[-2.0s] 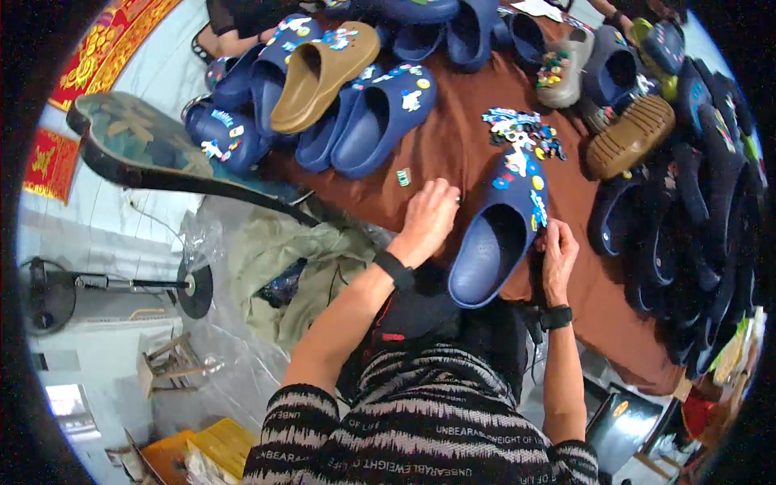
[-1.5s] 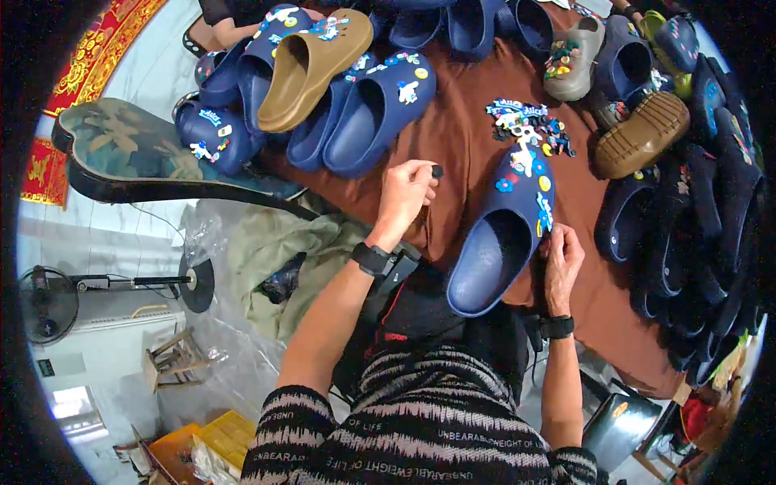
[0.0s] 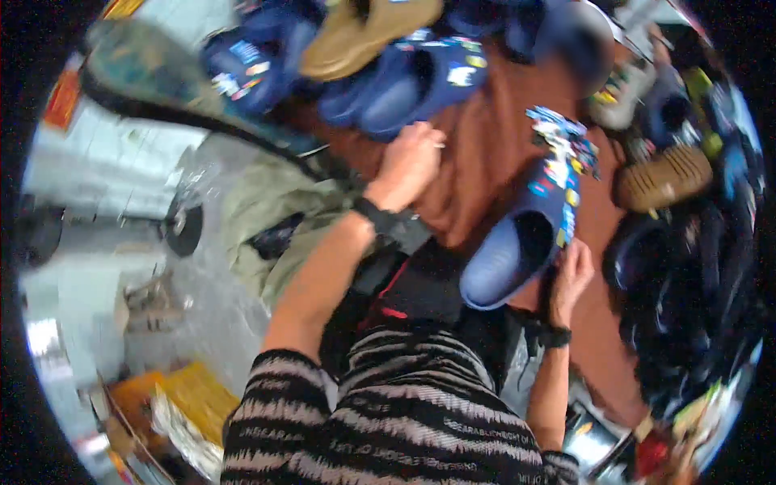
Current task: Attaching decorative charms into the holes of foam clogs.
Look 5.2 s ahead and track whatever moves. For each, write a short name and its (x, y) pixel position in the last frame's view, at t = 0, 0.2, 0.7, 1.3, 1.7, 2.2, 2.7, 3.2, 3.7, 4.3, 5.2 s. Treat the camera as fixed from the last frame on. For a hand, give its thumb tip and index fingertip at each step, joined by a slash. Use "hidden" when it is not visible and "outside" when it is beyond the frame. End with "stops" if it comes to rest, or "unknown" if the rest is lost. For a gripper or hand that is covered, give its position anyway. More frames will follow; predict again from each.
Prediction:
navy blue foam clog: (524, 233) (524, 233) (524, 234) (526, 233) (519, 235) (530, 229) (519, 230) (512, 227) (513, 226) (506, 230) (513, 232)
white cartoon figure charm: (558, 170) (558, 170) (558, 170) (558, 170) (572, 155) (588, 136) hidden hidden hidden hidden hidden
left hand: (432, 149)/(439, 140) (439, 152)/(444, 128) (506, 211)/(537, 193) (501, 219)/(535, 196) (502, 214)/(535, 194) (506, 216)/(538, 193) (496, 208)/(512, 172) (491, 208)/(509, 177) (493, 208)/(512, 178) (493, 207)/(502, 178) (492, 210)/(504, 181)
right hand: (572, 243)/(564, 241) (568, 240)/(560, 238) (562, 217)/(563, 222) (576, 147)/(583, 142) (545, 158)/(549, 156) (589, 140)/(583, 142) (556, 191)/(567, 178) (547, 181)/(559, 173) (553, 179)/(564, 178) (507, 175)/(517, 177) (516, 192)/(529, 186)

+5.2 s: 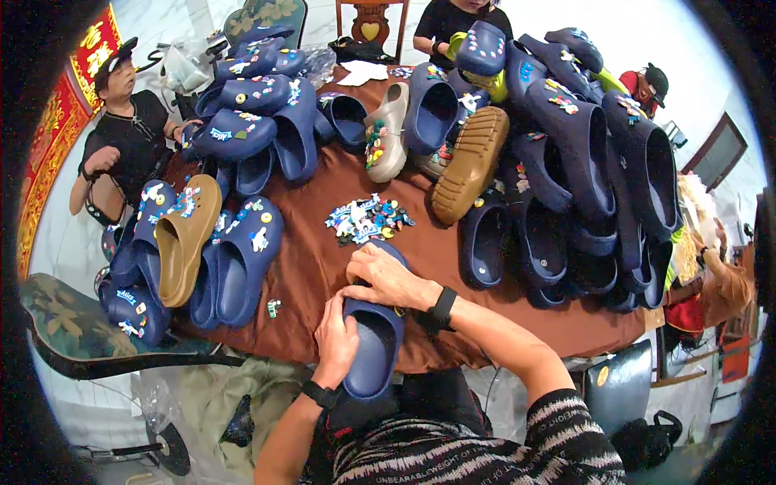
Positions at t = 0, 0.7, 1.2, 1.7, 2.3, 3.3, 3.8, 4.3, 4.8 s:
right hand: (346, 296)/(356, 281) (344, 299)/(355, 286) (337, 299)/(358, 281) (370, 269)/(373, 271) (348, 280)/(359, 264) (371, 231)/(381, 234) (383, 268)/(388, 259) (384, 274)/(393, 265) (387, 266)/(397, 259)

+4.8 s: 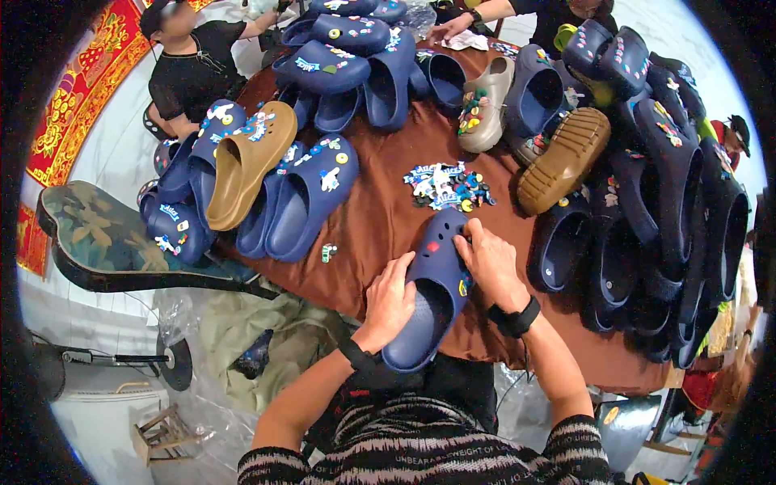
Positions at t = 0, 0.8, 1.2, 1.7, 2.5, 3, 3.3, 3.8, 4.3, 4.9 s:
yellow and black charm: (463, 287) (463, 287) (463, 287) (463, 287) (463, 287) (473, 259) (478, 245) (484, 223) (467, 207) hidden
right hand: (458, 239)/(470, 234) (481, 172)/(476, 183) (468, 279)/(463, 264) (463, 290)/(466, 274) (474, 213)/(479, 207) (458, 269)/(463, 260) (470, 273)/(467, 269) (496, 215)/(486, 219) (447, 178)/(440, 168) (417, 244)/(420, 238)

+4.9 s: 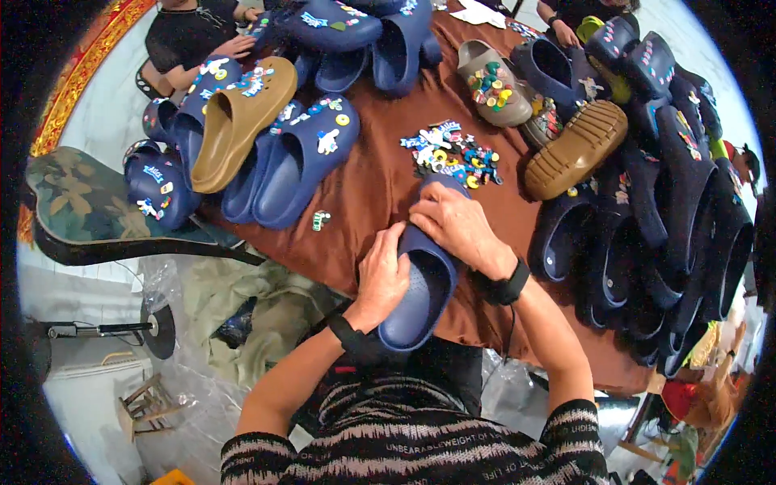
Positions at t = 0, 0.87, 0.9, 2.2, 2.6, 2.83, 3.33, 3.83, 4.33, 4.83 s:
left hand: (402, 255)/(400, 223) (404, 258)/(401, 226) (403, 259)/(400, 227) (401, 254)/(400, 224) (402, 258)/(398, 227) (400, 255)/(401, 225) (403, 259)/(402, 226) (402, 254)/(403, 222) (383, 258)/(385, 228) (391, 263)/(390, 229)
right hand: (416, 219)/(420, 213) (417, 217)/(421, 215) (416, 219)/(420, 216) (423, 214)/(423, 207) (407, 224)/(418, 215) (413, 216)/(423, 209) (422, 214)/(424, 207) (465, 203)/(461, 208) (480, 154)/(484, 154) (450, 149)/(458, 147)

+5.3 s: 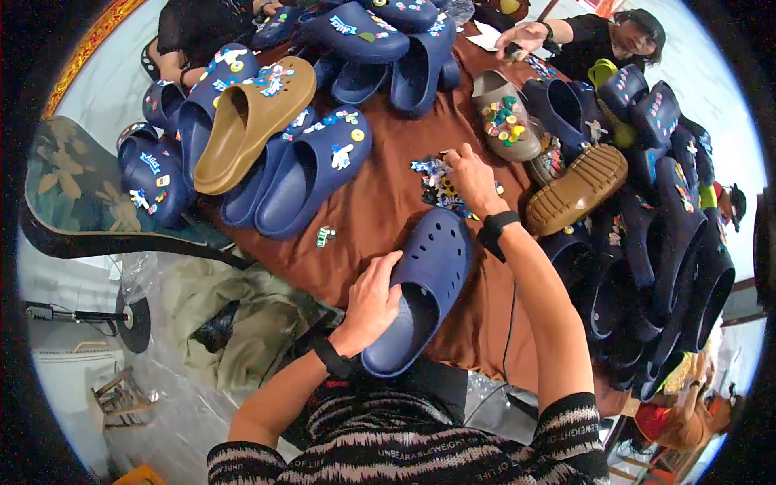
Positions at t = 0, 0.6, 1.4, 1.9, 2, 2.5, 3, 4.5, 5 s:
white rabbit charm: hidden (480, 204) (483, 230) (485, 227) (484, 224) (459, 230) (457, 234) (463, 223) (451, 230)
round green charm: hidden (339, 220) (358, 213) (410, 195) (421, 192) stops
left hand: (393, 285)/(398, 253) (393, 282)/(393, 250) (354, 219)/(349, 209) (407, 216)/(407, 201) (401, 250)/(398, 232) (417, 282)/(421, 258) (415, 294)/(422, 263) (402, 287)/(417, 259) (401, 288)/(419, 260)
right hand: (452, 167)/(448, 159) (481, 205)/(484, 201) (486, 232)/(486, 233) (489, 231)/(488, 230) (490, 225)/(487, 224) (464, 225)/(465, 228) (458, 234)/(469, 233) (472, 222)/(477, 233) (460, 230)/(468, 233)

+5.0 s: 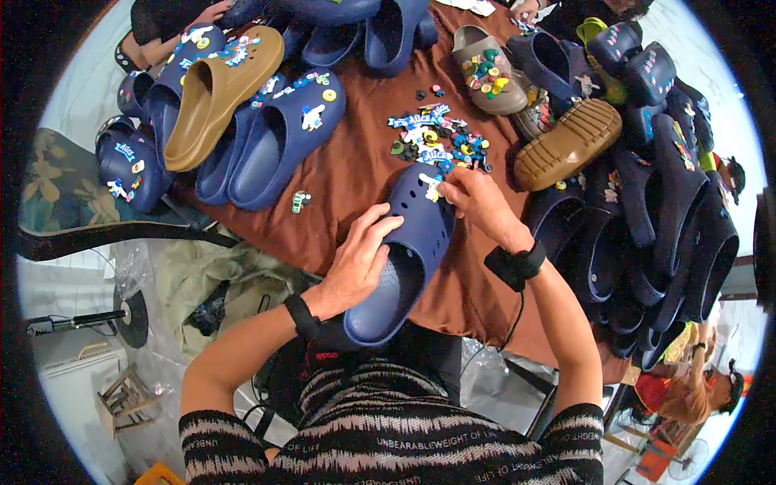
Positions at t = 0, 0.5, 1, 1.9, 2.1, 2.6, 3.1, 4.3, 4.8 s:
round yellow button charm: hidden hidden hidden (459, 165) (462, 161) (467, 188) hidden (455, 182) (455, 182)
blue Alice banner charm: (435, 155) (435, 155) (435, 155) (435, 155) (435, 155) (435, 155) (431, 155) (445, 213) (451, 215)
left hand: (380, 250)/(396, 219) (382, 250)/(396, 218) (378, 249)/(394, 217) (374, 247)/(392, 218) (377, 248)/(394, 218) (402, 243)/(402, 214) stops
right hand: (440, 186)/(450, 189) (438, 191)/(458, 197) (443, 190)/(437, 181) (455, 177)/(458, 164) (463, 166)/(464, 157) (466, 187)/(466, 193) (439, 161)/(443, 151) (448, 214)/(445, 211) (455, 212)/(451, 211)

